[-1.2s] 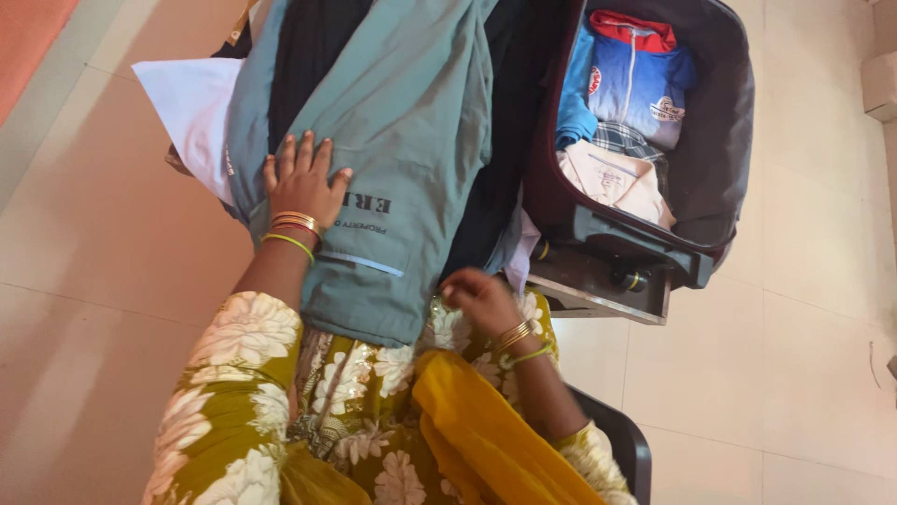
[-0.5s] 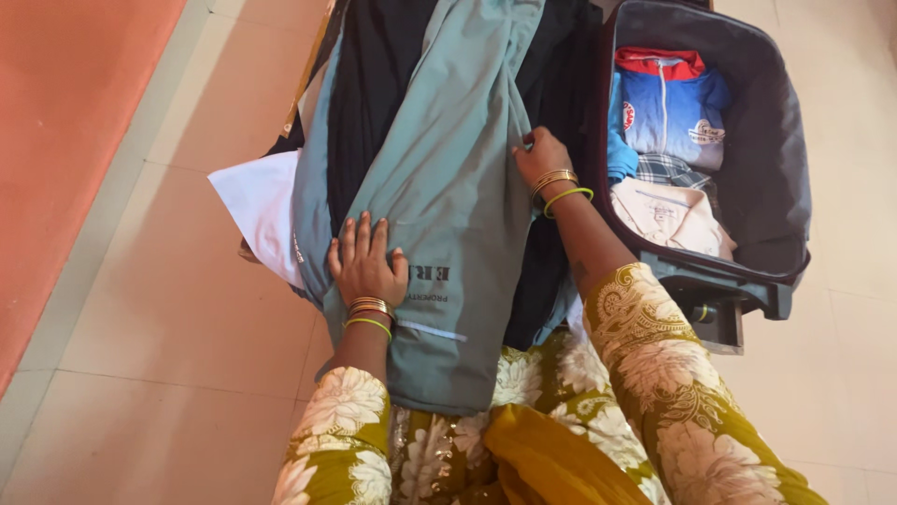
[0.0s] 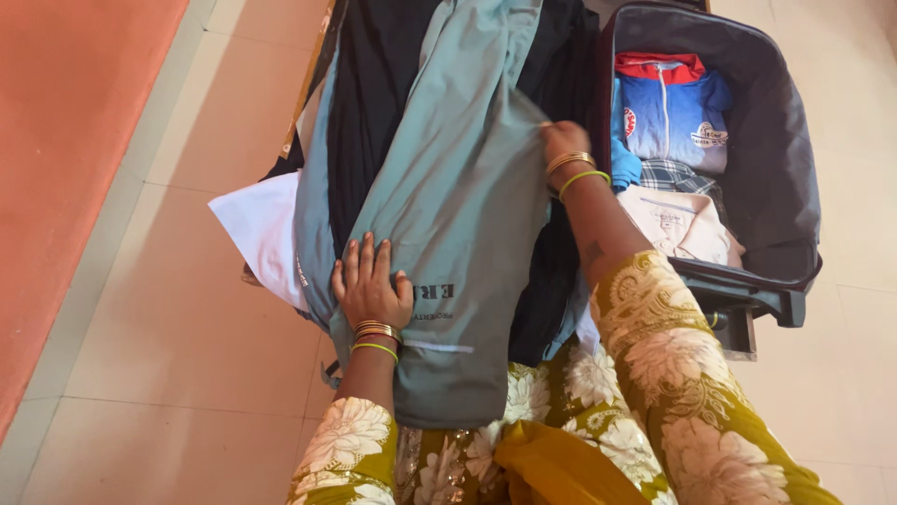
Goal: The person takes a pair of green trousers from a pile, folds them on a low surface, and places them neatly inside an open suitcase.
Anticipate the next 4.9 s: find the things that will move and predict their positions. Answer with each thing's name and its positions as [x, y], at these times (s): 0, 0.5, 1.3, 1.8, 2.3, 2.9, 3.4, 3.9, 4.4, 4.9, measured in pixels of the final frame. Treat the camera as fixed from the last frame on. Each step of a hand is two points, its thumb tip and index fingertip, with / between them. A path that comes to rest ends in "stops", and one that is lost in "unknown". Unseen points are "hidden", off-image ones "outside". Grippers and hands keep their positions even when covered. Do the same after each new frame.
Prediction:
right hand: [540, 126]/[542, 133] [525, 158]/[540, 131] [466, 255]/[490, 208] [460, 270]/[482, 224] [475, 283]/[486, 242] [488, 340]/[499, 296] [490, 339]/[501, 296] [493, 337]/[499, 299] [494, 341]/[500, 304] [495, 311]/[505, 284]

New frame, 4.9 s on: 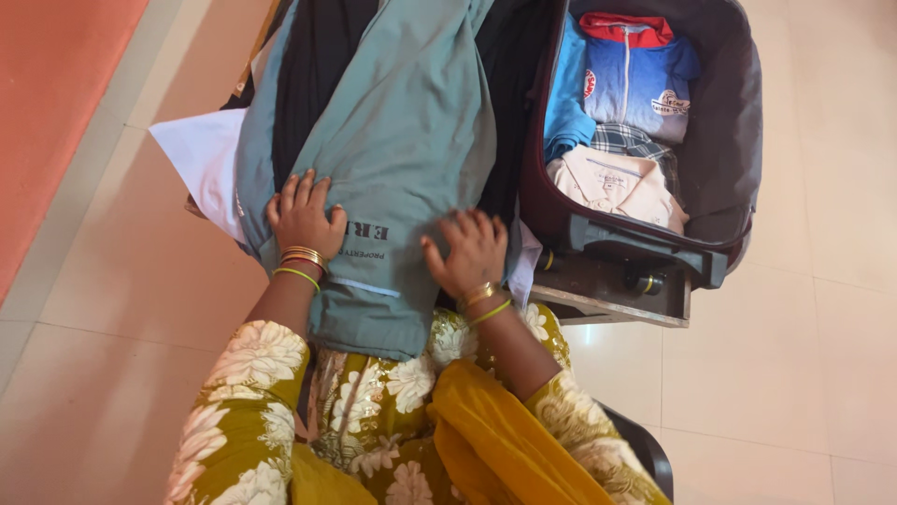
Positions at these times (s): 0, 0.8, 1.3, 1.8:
green trousers: [402, 136] [400, 128] [415, 149] [410, 123]
left hand: [334, 207]/[325, 179] [371, 58]/[361, 53] outside outside
right hand: [427, 241]/[441, 218] [444, 205]/[447, 172] stops

